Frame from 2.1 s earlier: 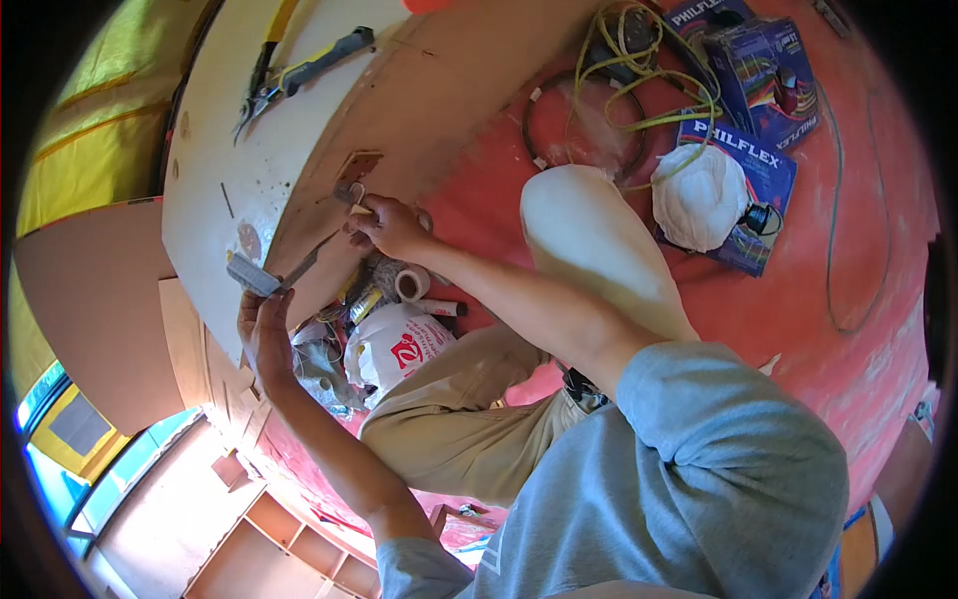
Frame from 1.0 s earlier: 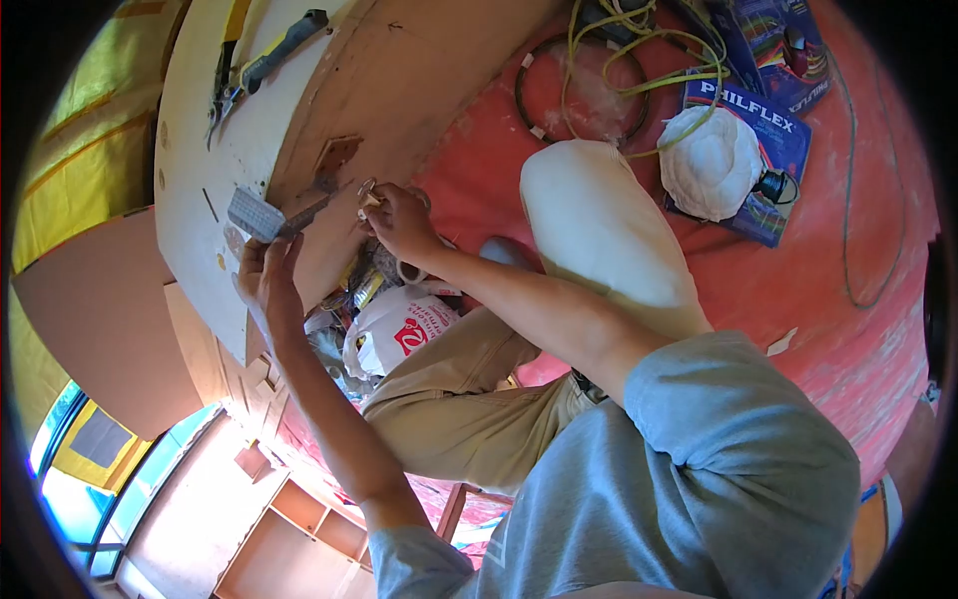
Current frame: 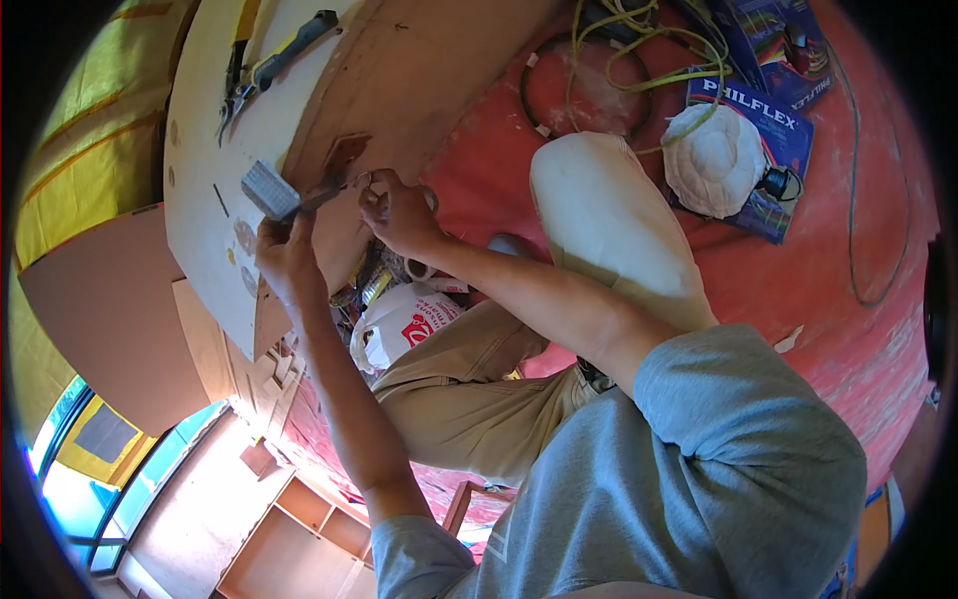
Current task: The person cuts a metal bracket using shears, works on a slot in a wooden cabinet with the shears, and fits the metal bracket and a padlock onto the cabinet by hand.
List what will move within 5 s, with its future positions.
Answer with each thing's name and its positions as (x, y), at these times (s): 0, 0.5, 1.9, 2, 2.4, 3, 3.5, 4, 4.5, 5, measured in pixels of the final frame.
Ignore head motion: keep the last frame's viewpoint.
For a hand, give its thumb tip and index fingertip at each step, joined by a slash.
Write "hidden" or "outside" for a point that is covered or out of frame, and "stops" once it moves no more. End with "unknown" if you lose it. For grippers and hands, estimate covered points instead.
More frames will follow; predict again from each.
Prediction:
gray metal bracket: (287, 201) (288, 196) (303, 204) (307, 200) (305, 196) (305, 209) (309, 221) (298, 222) (275, 225) (270, 224)
brass padlock: (370, 196) (361, 199) (354, 221) (356, 220) (371, 205) (347, 201) (353, 197) (375, 222) (364, 136) (258, 147)
left hand: (303, 205)/(296, 208) (303, 202)/(297, 214) (328, 191)/(247, 181) (328, 188)/(246, 177) (323, 191)/(247, 176) (328, 198)/(257, 186) (325, 208)/(256, 199) (314, 218)/(241, 205) (296, 243)/(239, 213) (293, 239)/(236, 216)
right hand: (365, 206)/(372, 186) (360, 198)/(362, 189) (355, 231)/(354, 181) (356, 230)/(353, 180) (368, 211)/(371, 180) (348, 206)/(360, 191) (349, 205)/(361, 180) (371, 208)/(367, 194) (326, 190)/(313, 174) (243, 178)/(217, 175)

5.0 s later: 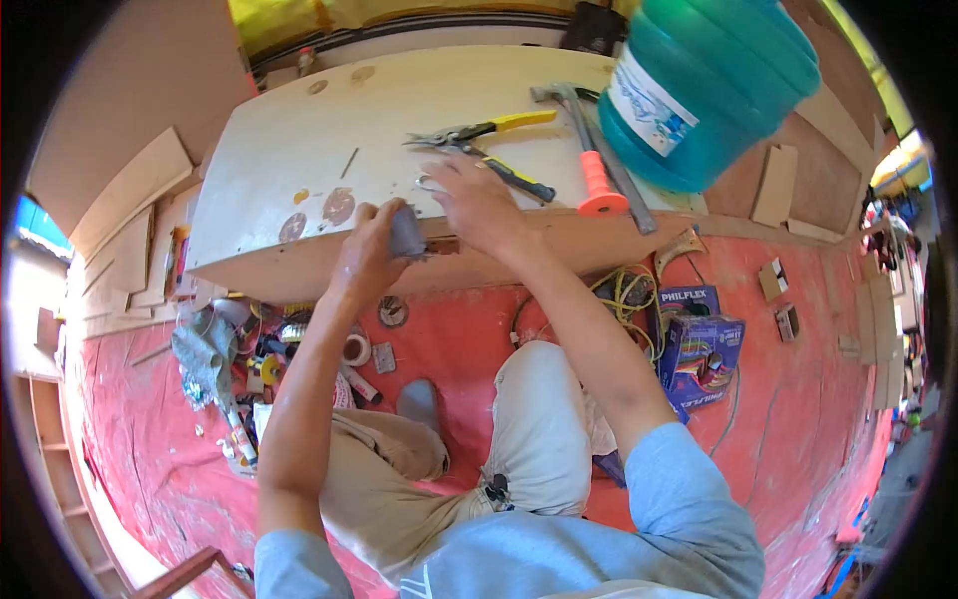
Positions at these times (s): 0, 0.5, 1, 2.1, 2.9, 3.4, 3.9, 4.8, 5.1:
gray metal bracket: (409, 235) (410, 257) (456, 310) (537, 301) (560, 301) (569, 301) (561, 294) (527, 299) (508, 290)
brass padlock: (430, 183) (448, 177) stops
left hand: (405, 259)/(401, 203) (403, 271)/(407, 216) (442, 324)/(434, 315) (514, 314)/(527, 302) (544, 292)/(531, 292) (543, 268)/(534, 293) (530, 294)/(523, 294) (508, 280)/(487, 287) (488, 268)/(471, 301)
right hand: (442, 199)/(433, 174) (422, 298)/(417, 286) (455, 321)/(456, 314) (546, 304)/(544, 282) (571, 307)/(576, 289) (595, 310)/(600, 287) (575, 307)/(581, 277) (505, 316)/(513, 291) (488, 321)/(493, 304)

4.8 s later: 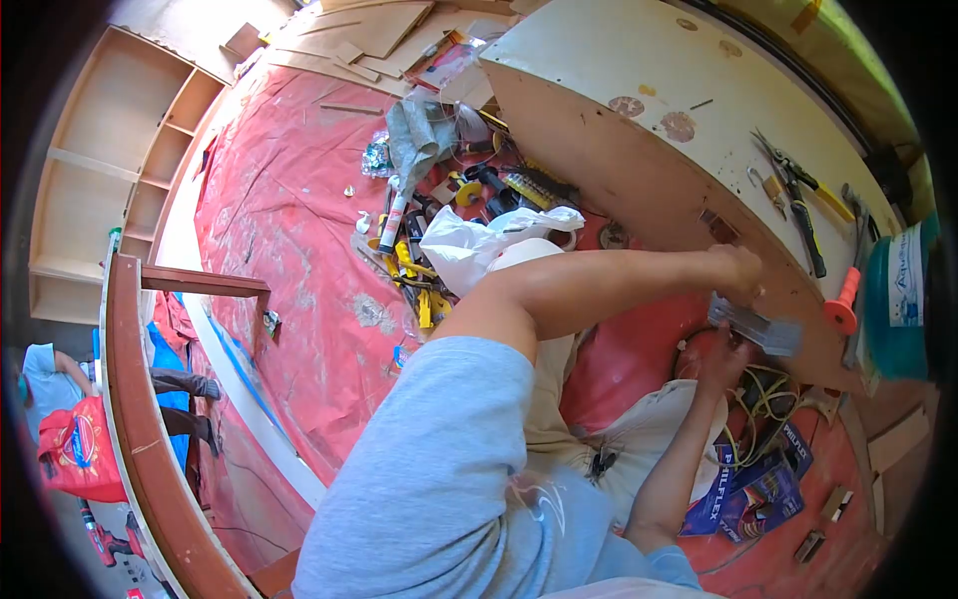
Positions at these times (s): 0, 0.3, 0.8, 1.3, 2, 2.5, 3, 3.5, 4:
gray metal bracket: (753, 326) (748, 307) (723, 237) (715, 131) (727, 137) (725, 135) (723, 133) (711, 130) (716, 251)
white plastic bag with red print: (486, 240) (486, 240) (486, 240) (486, 240) (508, 259) (506, 258) (516, 246) stops
left hand: (760, 300)/(737, 290) (761, 278)/(723, 288) (698, 229)/(687, 232) (484, 188)/(476, 189) (499, 242)/(479, 231) (496, 256)/(485, 249) (456, 260)/(455, 258) (569, 169)/(570, 140) (684, 242)/(704, 217)
right hand: (726, 323)/(743, 311) (710, 315)/(721, 306) (700, 276)/(706, 261) (727, 140)/(731, 126) (733, 140)/(737, 134) (731, 139)/(736, 129) (729, 139)/(735, 129) (721, 139)/(722, 126) (823, 259)/(828, 251)

